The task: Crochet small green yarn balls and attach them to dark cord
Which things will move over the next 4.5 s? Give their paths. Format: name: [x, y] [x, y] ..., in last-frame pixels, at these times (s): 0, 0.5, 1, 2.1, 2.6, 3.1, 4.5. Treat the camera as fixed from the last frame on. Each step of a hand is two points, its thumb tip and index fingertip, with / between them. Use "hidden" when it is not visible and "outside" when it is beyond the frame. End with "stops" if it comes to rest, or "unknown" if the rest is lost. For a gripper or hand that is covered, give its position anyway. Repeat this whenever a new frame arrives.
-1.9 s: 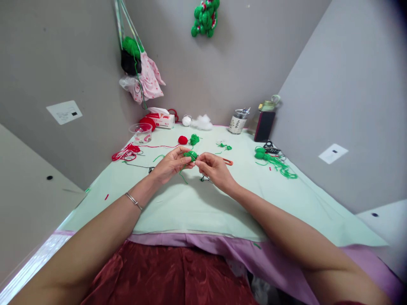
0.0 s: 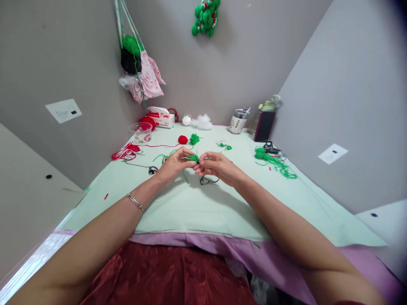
dark cord with needle: [207, 180] [209, 173] [216, 167] [186, 173] [236, 155] [220, 171] [213, 178]
left hand: [196, 163]/[194, 156] [199, 167]/[200, 162] [196, 161]/[195, 158] [195, 161]/[194, 164] [196, 163]/[195, 164] [196, 165]/[201, 160] [197, 170]/[203, 162]
right hand: [198, 164]/[201, 164] [223, 137]/[224, 143] [250, 127]/[248, 133] [201, 159]/[199, 169] [268, 123]/[268, 123] [227, 148]/[223, 153] [205, 163]/[203, 166]

